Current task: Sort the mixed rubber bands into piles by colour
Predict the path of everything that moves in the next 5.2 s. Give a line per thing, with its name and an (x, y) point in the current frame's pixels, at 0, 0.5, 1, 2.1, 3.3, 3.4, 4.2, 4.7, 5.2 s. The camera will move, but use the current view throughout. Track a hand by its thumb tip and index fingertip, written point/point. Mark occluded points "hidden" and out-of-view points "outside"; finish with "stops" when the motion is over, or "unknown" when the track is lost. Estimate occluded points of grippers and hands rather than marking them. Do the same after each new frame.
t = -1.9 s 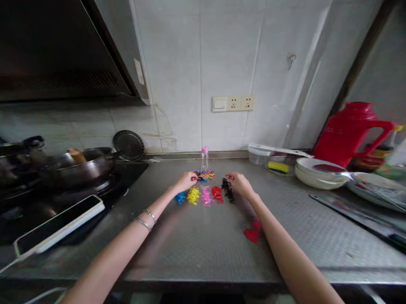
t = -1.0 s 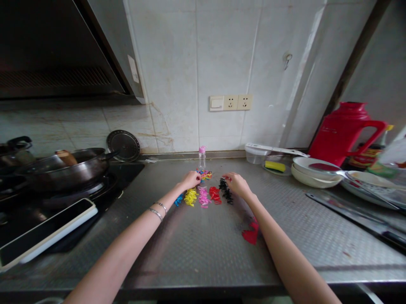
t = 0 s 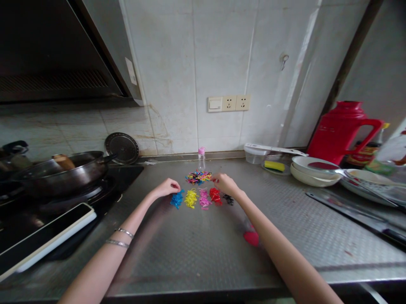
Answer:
black rubber band: hidden (201, 179) (202, 179) (218, 179) hidden hidden hidden hidden hidden
blue rubber band: hidden hidden hidden hidden (193, 180) (187, 182) (176, 190) hidden hidden
left hand: (180, 191)/(181, 192) (177, 185)/(178, 186) (177, 185)/(178, 186) (177, 186)/(178, 186) (193, 183)/(193, 184) (187, 183)/(187, 184) (176, 190)/(177, 190) stops
right hand: (217, 183)/(211, 181) (205, 183)/(203, 182) (203, 180)/(201, 180) (217, 177)/(217, 178) (222, 180)/(221, 182) (221, 180)/(221, 181) (213, 179)/(211, 178) (208, 179)/(205, 177) (208, 177)/(207, 177)

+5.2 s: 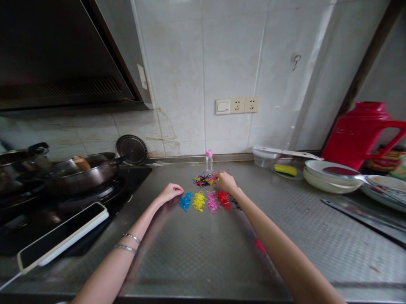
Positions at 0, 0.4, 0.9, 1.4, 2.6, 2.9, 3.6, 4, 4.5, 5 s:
yellow rubber band: (215, 180) (209, 184) (200, 193) hidden hidden hidden hidden hidden hidden hidden
blue rubber band: hidden hidden hidden hidden (194, 178) (189, 181) (185, 193) hidden hidden hidden
left hand: (183, 192)/(184, 193) (183, 192)/(184, 193) (183, 192)/(184, 193) (187, 184)/(188, 184) (193, 178)/(194, 180) (188, 180)/(189, 181) (186, 193)/(187, 194) (186, 188)/(186, 189) stops
right hand: (216, 180)/(215, 180) (211, 185)/(209, 184) (202, 194)/(201, 193) (209, 186)/(208, 187) (214, 185)/(212, 185) (216, 182)/(214, 182) (224, 181)/(222, 180) (217, 182)/(217, 182) (218, 181)/(217, 181) (219, 179)/(219, 179)

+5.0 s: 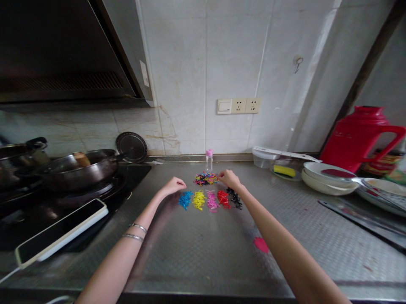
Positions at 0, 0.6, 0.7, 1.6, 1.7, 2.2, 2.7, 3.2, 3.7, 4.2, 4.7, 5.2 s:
yellow rubber band: (218, 177) (219, 177) (220, 176) (216, 176) (216, 176) (205, 183) (203, 187) hidden hidden hidden hidden hidden
yellow rubber band: hidden hidden hidden hidden hidden hidden hidden hidden (197, 176) (196, 177) (197, 189) hidden
left hand: (186, 187)/(186, 189) (186, 188)/(186, 189) (186, 187)/(186, 189) (186, 187)/(187, 188) (185, 187)/(186, 188) (186, 188)/(187, 188) (187, 188)/(188, 189) (191, 178)/(193, 176) (197, 178)/(198, 177) (195, 176)/(196, 178) (197, 190)/(198, 191) (192, 184)/(193, 186)
right hand: (219, 178)/(219, 179) (221, 179)/(220, 178) (222, 177)/(220, 176) (221, 177)/(216, 176) (220, 177)/(216, 176) (208, 186)/(203, 184) (207, 189)/(201, 187) (221, 180)/(217, 179) (220, 182)/(217, 181) (222, 181)/(218, 181) (224, 182)/(221, 181) (221, 182)/(221, 183)

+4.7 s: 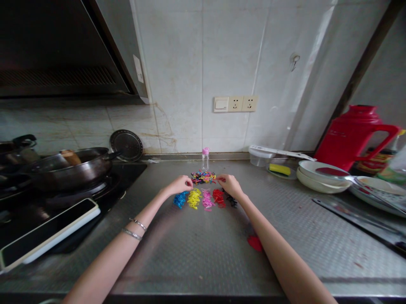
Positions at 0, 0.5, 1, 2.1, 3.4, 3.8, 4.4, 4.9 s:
black rubber band: hidden (216, 181) (214, 180) (224, 182) hidden hidden hidden hidden
pink rubber band: hidden hidden hidden (191, 180) (204, 189) hidden hidden hidden
left hand: (192, 188)/(193, 189) (187, 183)/(188, 184) (186, 183)/(187, 184) (191, 184)/(192, 183) (204, 192)/(204, 192) (195, 184)/(194, 184) (186, 181)/(186, 182) (185, 182)/(186, 183)
right hand: (219, 181)/(216, 180) (216, 181)/(216, 181) (216, 180)/(213, 179) (229, 183)/(224, 181) (232, 184)/(226, 183) (232, 184)/(227, 183) (229, 184)/(224, 184) (217, 179)/(211, 177)

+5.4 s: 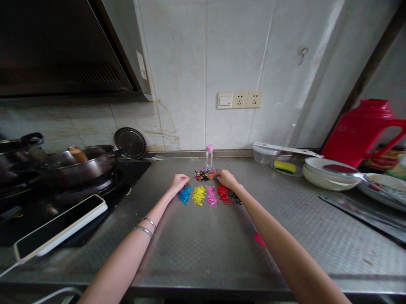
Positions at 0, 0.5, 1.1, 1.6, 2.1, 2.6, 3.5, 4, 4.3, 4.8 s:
blue rubber band: (215, 175) (215, 173) (189, 183) hidden hidden hidden hidden hidden hidden hidden
left hand: (189, 179)/(190, 180) (189, 179)/(190, 180) (189, 179)/(190, 180) (189, 179)/(190, 179) (193, 178)/(192, 176) (195, 177)/(197, 176) (193, 170)/(193, 170) (193, 172)/(192, 171) (194, 172)/(194, 172) (200, 167)/(200, 167)
right hand: (218, 177)/(213, 176) (216, 175)/(212, 172) (193, 185)/(186, 181) (230, 176)/(228, 174) (234, 178)/(232, 177) (236, 178)/(234, 178) (236, 179)/(234, 179) (235, 179)/(233, 179) (235, 180)/(232, 179) (222, 175)/(219, 172)

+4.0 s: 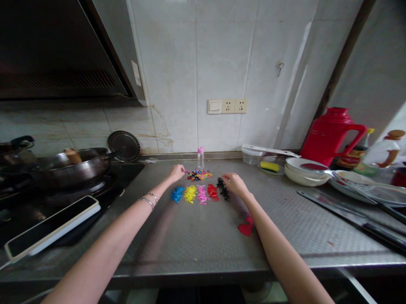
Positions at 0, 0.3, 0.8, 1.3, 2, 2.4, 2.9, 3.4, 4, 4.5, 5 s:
pink rubber band: (187, 171) (187, 172) (192, 169) (198, 169) (202, 170) hidden hidden hidden hidden hidden hidden
black rubber band: hidden hidden hidden (197, 168) (202, 169) (221, 178) hidden hidden hidden hidden hidden
pink rubber band: hidden hidden hidden hidden hidden hidden hidden hidden (207, 174) (201, 181) hidden
left hand: (185, 173)/(185, 172) (186, 173)/(186, 173) (191, 168)/(192, 168) (197, 169)/(197, 169) (202, 171)/(202, 171) (220, 177)/(221, 178) (196, 164)/(196, 172) (175, 166)/(182, 174) (173, 166)/(181, 174) (175, 167)/(181, 175) (182, 171)/(183, 176)
right hand: (224, 179)/(222, 178) (224, 179)/(222, 178) (211, 174)/(209, 172) (198, 174)/(198, 168) (219, 167)/(213, 160) (225, 170)/(220, 162) (227, 173)/(222, 166) (216, 175)/(210, 172) (210, 176)/(206, 174) (204, 180)/(198, 180) (209, 177)/(206, 176)

